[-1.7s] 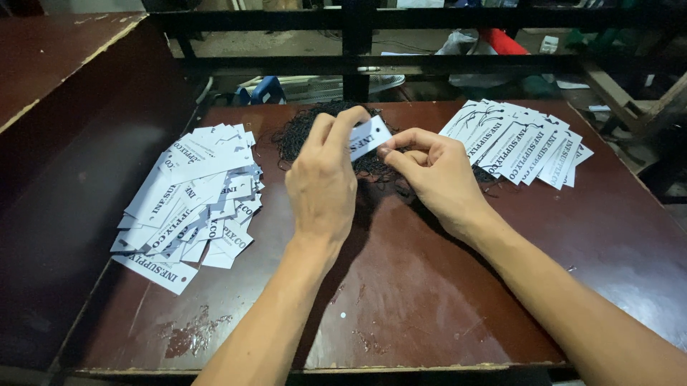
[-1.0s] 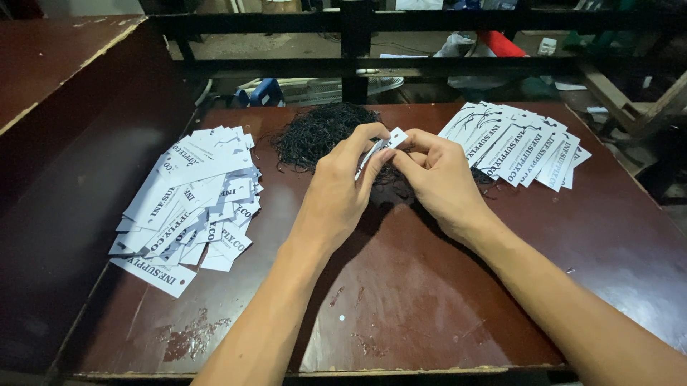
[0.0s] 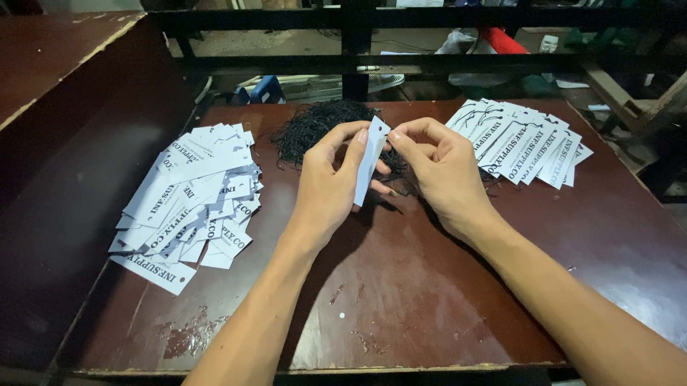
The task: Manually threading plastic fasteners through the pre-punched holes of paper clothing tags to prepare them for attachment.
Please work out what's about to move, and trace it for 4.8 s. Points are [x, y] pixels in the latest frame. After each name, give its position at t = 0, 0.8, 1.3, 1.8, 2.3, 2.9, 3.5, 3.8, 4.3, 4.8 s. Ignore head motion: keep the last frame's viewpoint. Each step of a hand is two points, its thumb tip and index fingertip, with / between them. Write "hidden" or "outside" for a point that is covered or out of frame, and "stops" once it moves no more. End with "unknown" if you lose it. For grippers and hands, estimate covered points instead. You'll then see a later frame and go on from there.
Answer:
white paper clothing tag: [370, 160] [374, 165] [370, 157] [370, 165] [375, 175] [388, 160] [385, 161] [386, 160] [390, 157] [416, 106]
black string fastener: [388, 137] hidden hidden hidden [355, 132] [347, 126] [345, 121] [345, 119] [347, 120] [442, 100]
left hand: [366, 134]/[382, 129] [374, 139]/[387, 134] [371, 142]/[374, 142] [368, 143]/[366, 139] [311, 118]/[316, 120] [270, 115]/[281, 112] [270, 108]/[285, 104] [272, 105]/[285, 105] [264, 109]/[275, 107] [300, 116]/[312, 116]
right hand: [399, 134]/[391, 139] [395, 138]/[389, 140] [387, 146]/[379, 144] [382, 150]/[376, 151] [401, 144]/[400, 148] [419, 135]/[414, 138] [413, 137]/[408, 132] [416, 135]/[410, 131] [423, 131]/[413, 128] [454, 109]/[445, 105]

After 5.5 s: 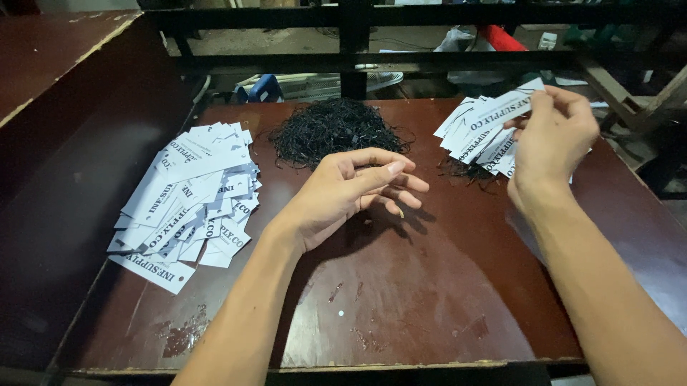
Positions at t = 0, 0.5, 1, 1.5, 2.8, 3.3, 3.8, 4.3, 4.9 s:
white paper clothing tag: [505, 109] [512, 133] stops
black string fastener: hidden hidden hidden hidden [372, 172] [369, 129] [375, 149] [443, 132] [451, 143]
left hand: [395, 163]/[412, 167] [386, 156]/[400, 157] [338, 139]/[338, 130] [338, 149]/[339, 138] [363, 174]/[363, 150] [343, 126]/[333, 117] [370, 143]/[356, 121] [344, 144]/[344, 135] [343, 133]/[342, 147]
right hand: [536, 93]/[537, 89] [539, 111]/[544, 104] [481, 102]/[480, 88] [378, 155]/[371, 139] [384, 180]/[378, 163] [401, 141]/[398, 132] [388, 149]/[377, 142] [448, 102]/[435, 89] [466, 103]/[460, 87]

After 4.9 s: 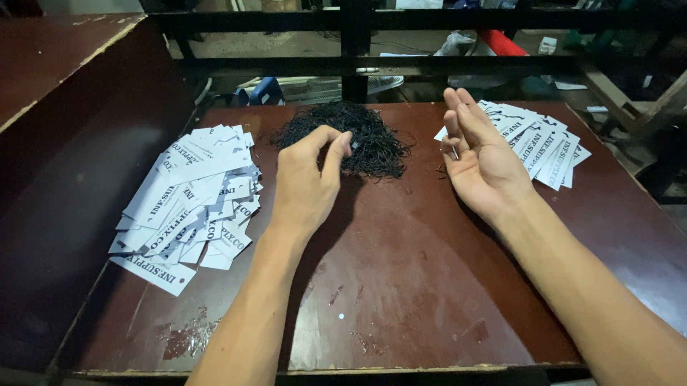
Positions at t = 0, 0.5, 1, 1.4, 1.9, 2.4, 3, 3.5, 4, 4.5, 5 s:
white paper clothing tag: [208, 164] [208, 164] [208, 164] [201, 166] [356, 170] [364, 180] [369, 177] [366, 174] [366, 175] [379, 177] [387, 165]
black string fastener: [453, 146] [449, 141] [430, 194] [429, 198] [427, 196] [427, 202] [427, 203] [429, 204] [398, 156] [369, 136] [348, 127]
left hand: [346, 135]/[344, 150] [405, 203]/[391, 221] [276, 165]/[239, 131] [251, 153]/[234, 142] [365, 136]/[356, 113] [372, 143]/[376, 135] [379, 150]/[384, 139] [371, 149]/[372, 145] [355, 135]/[358, 133] [308, 115]/[314, 118] [254, 110]/[263, 112]
right hand: [468, 106]/[461, 90] [471, 102]/[462, 89] [430, 121]/[412, 104] [418, 130]/[402, 114] [399, 146]/[389, 138] [391, 152]/[382, 148] [393, 154]/[380, 151] [395, 147]/[377, 152] [389, 150]/[384, 149] [400, 144]/[395, 143] [411, 135]/[406, 134]

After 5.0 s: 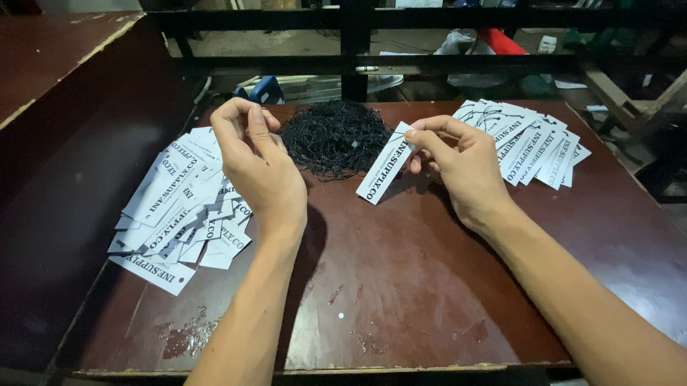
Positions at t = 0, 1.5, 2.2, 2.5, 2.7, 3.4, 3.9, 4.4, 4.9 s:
white paper clothing tag: [388, 163] [450, 85] [523, 126] [517, 135] [513, 140] stops
black string fastener: [349, 125] [477, 87] [542, 108] hidden hidden hidden hidden hidden hidden
left hand: [254, 107]/[263, 109] [347, 139]/[347, 139] [393, 180]/[393, 186] [392, 176]/[391, 181] [390, 172]/[391, 177] [363, 162]/[360, 150] [372, 183]/[374, 173] [367, 177]/[369, 167] [359, 174]/[367, 163]
right hand: [412, 133]/[407, 132] [485, 98]/[469, 96] [553, 106]/[560, 101] [544, 115]/[549, 109] [550, 113]/[560, 106] [401, 171]/[403, 162] [397, 175]/[403, 168] [398, 174]/[404, 165] [397, 172]/[399, 161]

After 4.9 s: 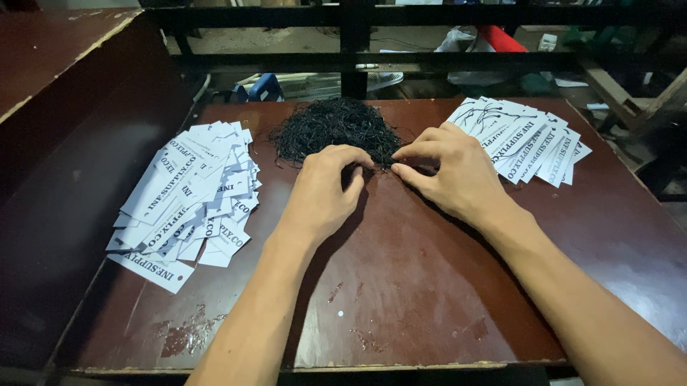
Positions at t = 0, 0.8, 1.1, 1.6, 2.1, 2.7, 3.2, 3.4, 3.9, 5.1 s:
black string fastener: hidden hidden hidden hidden hidden hidden [382, 156] [385, 153] [412, 139] [399, 132]
left hand: [360, 173]/[368, 161] [378, 183]/[394, 154] [361, 166]/[369, 142] [361, 166]/[370, 160] [361, 172]/[374, 151] [358, 171]/[365, 139] [368, 170]/[386, 139] [366, 168]/[382, 137] [354, 174]/[362, 148] [369, 174]/[377, 154]
right hand: [398, 171]/[400, 159] [404, 138]/[407, 127] [409, 138]/[412, 128] [406, 152]/[406, 141] [426, 122]/[426, 113] [409, 152]/[401, 153] [387, 160]/[388, 145] [394, 155]/[391, 141] [432, 124]/[437, 126] [417, 128]/[405, 133]

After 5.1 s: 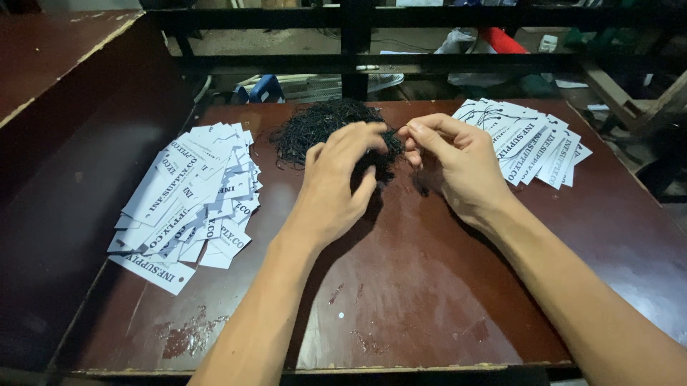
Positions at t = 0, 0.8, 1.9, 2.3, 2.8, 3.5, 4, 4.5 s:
white paper clothing tag: [192, 180] [192, 180] [192, 180] [196, 178] [223, 160] [227, 157] [241, 133] [354, 128]
black string fastener: [400, 132] [398, 136] [403, 140] [399, 135] [385, 152] stops
left hand: [371, 174]/[379, 154] [362, 167]/[357, 132] [295, 150]/[300, 148] [245, 156]/[222, 154] [254, 147]/[243, 136] [257, 162]/[241, 140] [256, 124]/[256, 114] [346, 123]/[341, 102]
right hand: [419, 128]/[406, 133] [416, 131]/[403, 138] [410, 136]/[399, 135] [405, 141]/[389, 140] [397, 150]/[384, 149] stops

